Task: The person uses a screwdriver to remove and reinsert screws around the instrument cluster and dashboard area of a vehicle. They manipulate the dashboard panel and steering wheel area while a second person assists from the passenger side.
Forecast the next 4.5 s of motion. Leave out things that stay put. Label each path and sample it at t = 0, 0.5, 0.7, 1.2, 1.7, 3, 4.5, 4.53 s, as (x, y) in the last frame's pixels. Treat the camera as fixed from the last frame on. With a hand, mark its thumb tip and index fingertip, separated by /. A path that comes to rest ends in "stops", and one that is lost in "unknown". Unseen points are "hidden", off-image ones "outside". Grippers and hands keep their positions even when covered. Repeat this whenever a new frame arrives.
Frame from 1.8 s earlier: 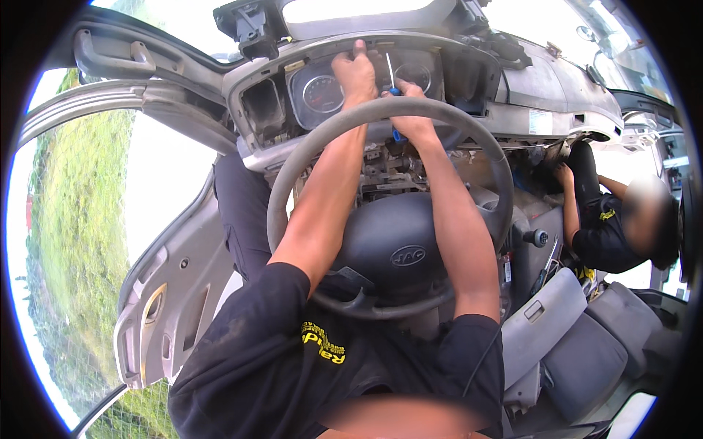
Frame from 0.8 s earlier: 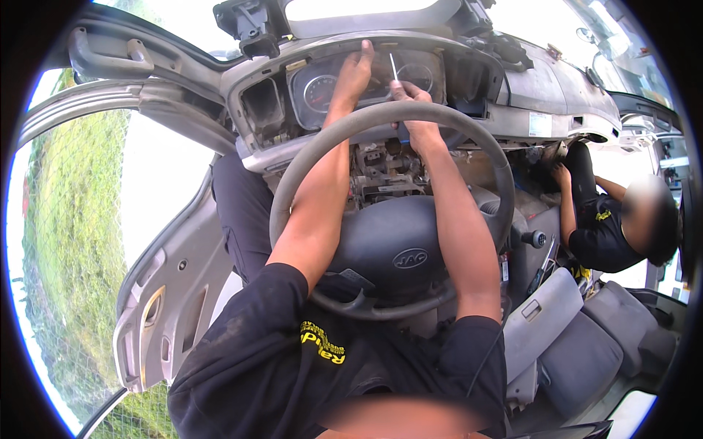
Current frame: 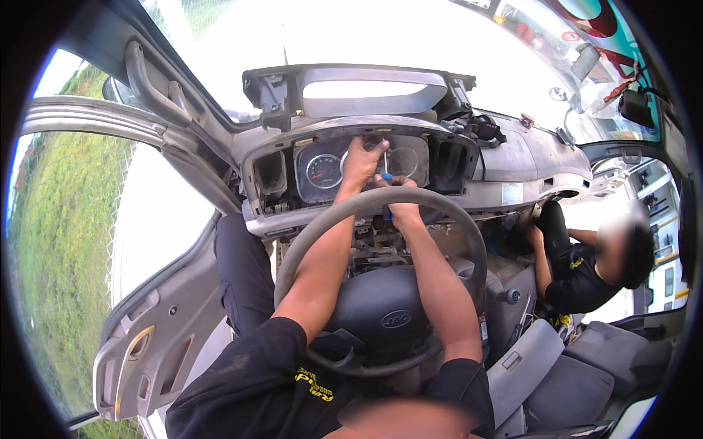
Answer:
blue and black screwdriver: (387, 179) (387, 180) (386, 178) (385, 178) (385, 180) (371, 204) (287, 214) (290, 207)
left hand: (389, 142)/(379, 133) (387, 138)/(378, 132) (390, 141)/(379, 136) (391, 139)/(377, 131) (387, 140)/(376, 133) (381, 190)/(383, 187) (300, 179)/(311, 169) (307, 173)/(318, 164)
right hand: (376, 177)/(380, 180) (385, 171)/(381, 180) (380, 172)/(378, 180) (382, 169)/(378, 179) (386, 167)/(378, 179) (485, 329)/(480, 329) (363, 228)/(363, 221) (355, 223)/(355, 216)

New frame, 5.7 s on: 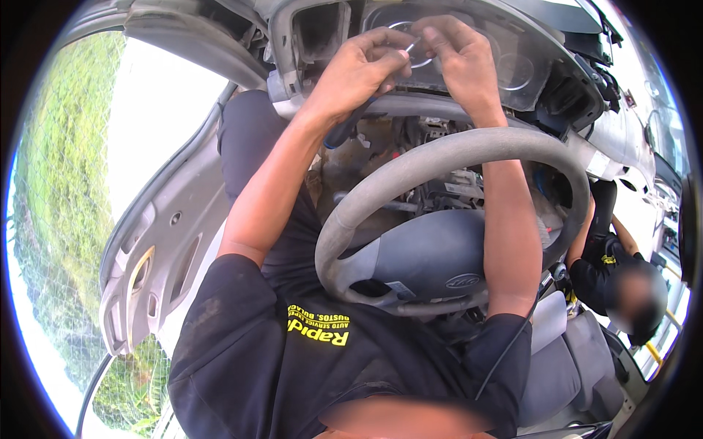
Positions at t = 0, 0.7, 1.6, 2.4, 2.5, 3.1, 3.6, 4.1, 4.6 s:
blue and black screwdriver: (368, 97) (370, 101) (388, 80) (394, 77) (391, 75) (395, 75) (393, 75) (391, 74) (398, 75)
small metal screw: (420, 38) (422, 40) (388, 12) hidden hidden hidden hidden hidden hidden
left hand: (408, 57)/(413, 47) (408, 57)/(414, 45) (388, 28)/(385, 10) (396, 22)/(411, 24) (395, 20)/(410, 24) (396, 13)/(396, 5) (388, 16)/(399, 8) (394, 15)/(393, 0) (400, 13)/(390, 9)
right hand: (425, 31)/(414, 28) (428, 34)/(418, 32) (407, 53)/(385, 62) (404, 72)/(382, 82) (402, 69)/(379, 81) (397, 71)/(384, 84) (401, 61)/(387, 77) (389, 57)/(381, 71) (417, 58)/(390, 78)

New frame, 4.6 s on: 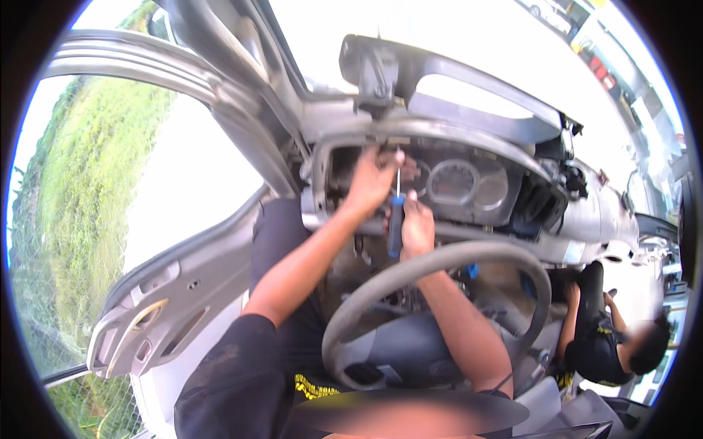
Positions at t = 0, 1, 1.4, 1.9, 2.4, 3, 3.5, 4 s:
blue and black screwdriver: (398, 204) (398, 203) (388, 205) (395, 202) (389, 185) (322, 211) (258, 288) (401, 371)
left hand: (403, 153)/(396, 147) (401, 156)/(399, 149) (394, 155)/(390, 147) (399, 156)/(395, 150) (394, 160)/(384, 140) (348, 144)/(344, 120) (277, 225)/(277, 183) (451, 344)/(458, 328)
right hand: (413, 190)/(391, 206) (393, 196)/(397, 204) (389, 194)/(386, 204) (397, 193)/(386, 201) (390, 241)/(405, 239) (469, 367)/(468, 367) (474, 377)/(472, 376) (508, 382)/(510, 379)

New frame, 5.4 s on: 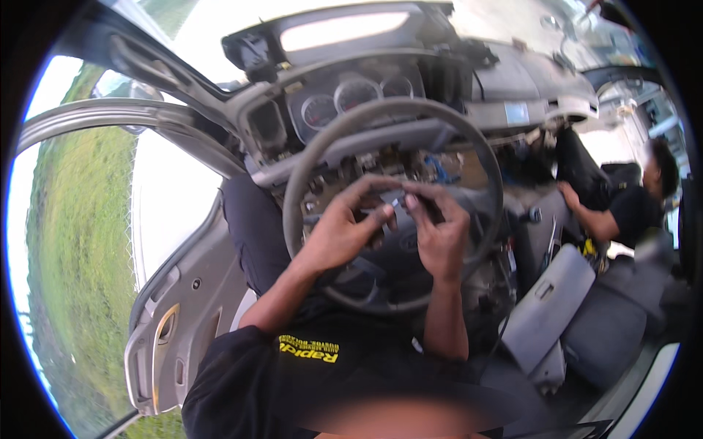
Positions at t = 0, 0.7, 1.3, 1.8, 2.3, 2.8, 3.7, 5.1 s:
blue and black screwdriver: (362, 233) (368, 239) (370, 243) (369, 252) (399, 191) (424, 101) stops
small metal screw: (402, 196) (408, 197) (411, 199) (413, 198) (392, 142) (418, 71) (415, 72) hidden
left hand: (396, 207)/(397, 188) (402, 210)/(402, 192) (404, 213)/(406, 194) (404, 208)/(408, 193) (394, 145)/(393, 138) (418, 72)/(414, 65) (416, 75)/(412, 67) (423, 77)/(422, 77)
right hand: (410, 199)/(410, 187) (416, 200)/(413, 189) (418, 202)/(416, 188) (420, 197)/(415, 186) (411, 162)/(414, 150) (417, 111)/(426, 109) (415, 113)/(429, 114) (425, 104)/(424, 116)

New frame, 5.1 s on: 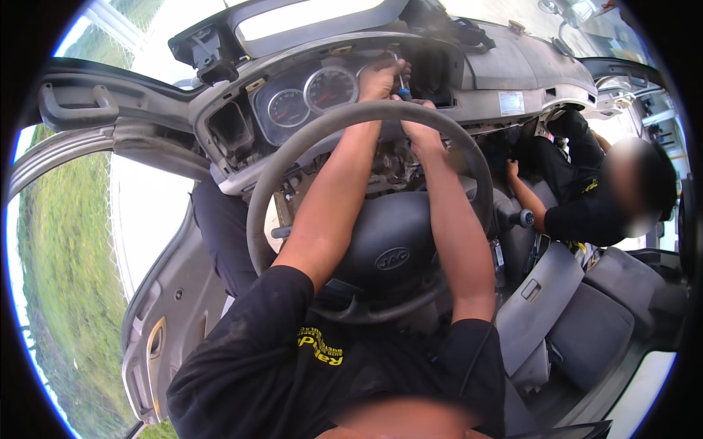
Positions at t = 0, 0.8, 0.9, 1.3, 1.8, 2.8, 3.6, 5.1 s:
blue and black screwdriver: (403, 93) (395, 92) (403, 93) (402, 92) (404, 91) (401, 89) (393, 79) (401, 92)
left hand: (403, 61)/(403, 61) (393, 55)/(402, 62) (404, 57)/(410, 61) (402, 57)/(408, 60) (398, 57)/(408, 61) (396, 57)/(402, 55) (386, 55)/(393, 53) (398, 56)/(397, 50)
right hand: (406, 92)/(405, 104) (399, 83)/(389, 98) (406, 86)/(398, 100) (405, 85)/(398, 97) (398, 84)/(398, 95) (399, 80)/(399, 91) (388, 73)/(403, 83) (395, 97)/(414, 98)

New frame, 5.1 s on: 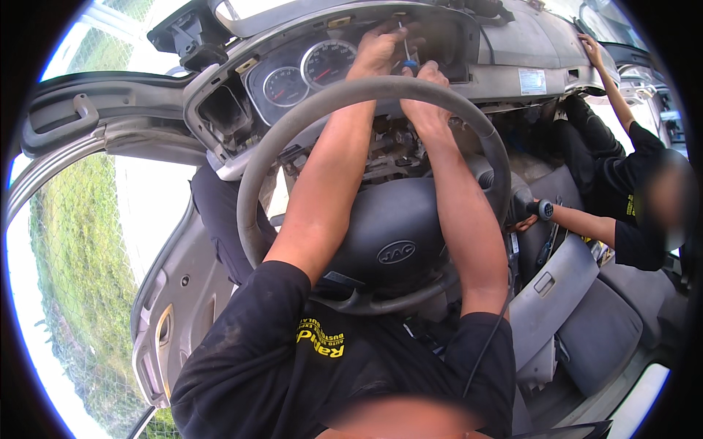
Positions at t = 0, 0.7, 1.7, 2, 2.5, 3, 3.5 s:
blue and black screwdriver: (410, 66) (417, 63) (412, 66) (416, 65) (386, 70) (365, 71) (369, 72)
left hand: (405, 28)/(405, 21) (406, 26)/(409, 24) (407, 27)/(415, 27) (410, 25)/(422, 28) (369, 35)/(380, 29) (349, 36)/(356, 26) (350, 35)/(357, 28)
right hand: (403, 72)/(425, 73) (405, 60)/(418, 73) (397, 67)/(415, 73) (397, 63)/(409, 71) (382, 88)/(388, 80) (353, 82)/(375, 81) (354, 76)/(376, 81)

